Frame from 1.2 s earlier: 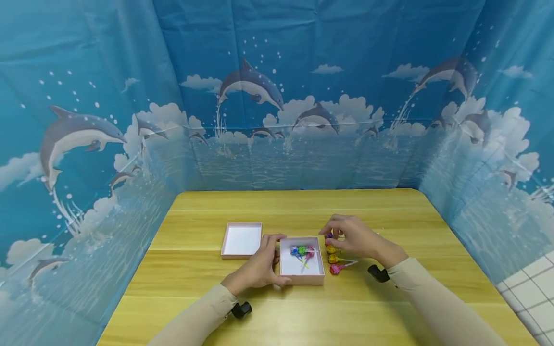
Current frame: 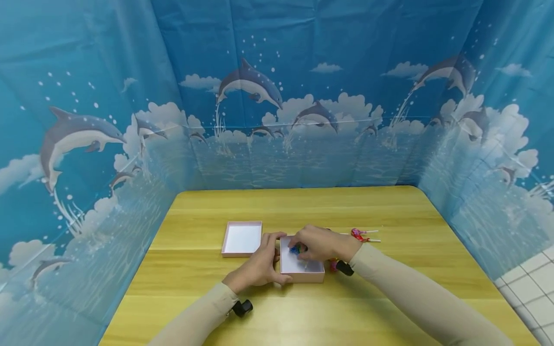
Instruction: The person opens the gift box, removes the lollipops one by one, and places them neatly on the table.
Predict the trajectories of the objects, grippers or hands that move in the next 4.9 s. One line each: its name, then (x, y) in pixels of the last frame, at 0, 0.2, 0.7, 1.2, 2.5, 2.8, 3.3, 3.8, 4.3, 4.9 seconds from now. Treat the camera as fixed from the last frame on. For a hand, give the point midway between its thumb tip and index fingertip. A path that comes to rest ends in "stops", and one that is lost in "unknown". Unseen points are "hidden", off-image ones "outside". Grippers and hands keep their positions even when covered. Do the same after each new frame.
blue lollipop: (295, 251) (292, 252) (289, 257) (288, 262) (298, 247) (301, 243) (311, 238) (324, 229) (344, 235) (359, 243)
right hand: (301, 253) (297, 255) (295, 257) (295, 259) (304, 246) (305, 243) (316, 238) (329, 232) (348, 236) (364, 244)

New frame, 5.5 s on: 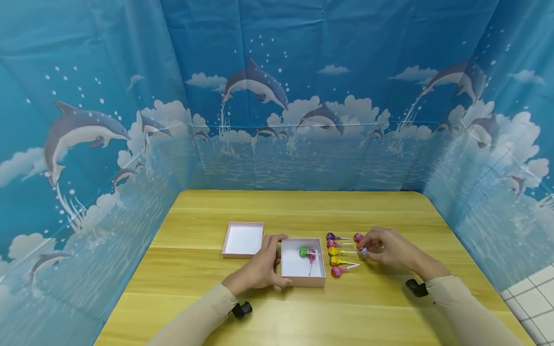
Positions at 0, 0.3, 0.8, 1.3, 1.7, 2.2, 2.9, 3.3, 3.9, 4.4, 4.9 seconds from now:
green lollipop: (305, 252) (305, 252) (305, 252) (305, 252) (305, 252) (305, 252) (304, 254) (299, 261) (297, 263) (295, 259) (301, 250)
right hand: (370, 251) (371, 253) (370, 255) (369, 254) (362, 249) (328, 249) (316, 258) (311, 256) (304, 261) (305, 257) (313, 251)

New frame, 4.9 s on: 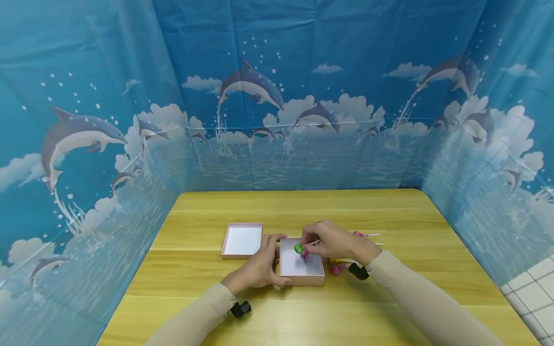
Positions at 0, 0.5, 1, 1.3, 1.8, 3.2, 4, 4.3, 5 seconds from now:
green lollipop: (299, 249) (312, 243) (324, 243) (331, 245) (342, 247) (368, 261) (367, 261) (366, 260) hidden
right hand: (311, 249) (325, 246) (338, 247) (344, 249) (355, 252) (381, 265) (379, 264) (381, 261) (342, 249)

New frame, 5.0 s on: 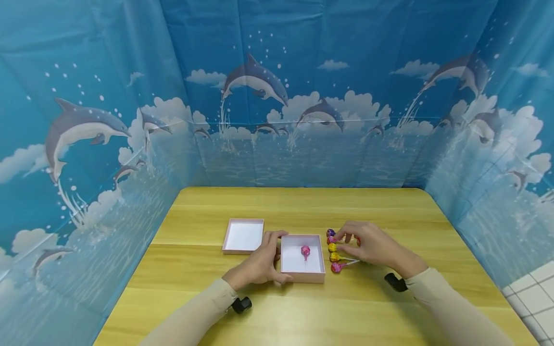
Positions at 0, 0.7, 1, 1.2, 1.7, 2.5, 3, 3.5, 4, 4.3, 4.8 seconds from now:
pink lollipop: (306, 252) (306, 252) (304, 251) (301, 251) (298, 252) (301, 247) (303, 245) (306, 243) (310, 239) (314, 238) (318, 234)
right hand: (344, 247) (313, 254) (312, 256) (309, 257) (307, 255) (308, 252) (309, 250) (311, 246) (317, 242) (321, 241) (324, 237)

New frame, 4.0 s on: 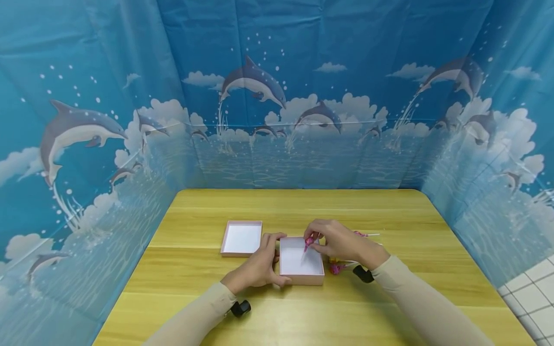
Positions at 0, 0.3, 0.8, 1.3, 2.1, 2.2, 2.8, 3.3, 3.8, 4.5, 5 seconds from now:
pink lollipop: (309, 241) (313, 240) (317, 235) (326, 229) (344, 234) (346, 235) (355, 245) (362, 252) (366, 259) (368, 266) (368, 268)
right hand: (316, 244) (319, 243) (323, 239) (331, 231) (348, 235) (349, 237) (358, 247) (366, 253) (369, 260) (372, 267) (371, 269)

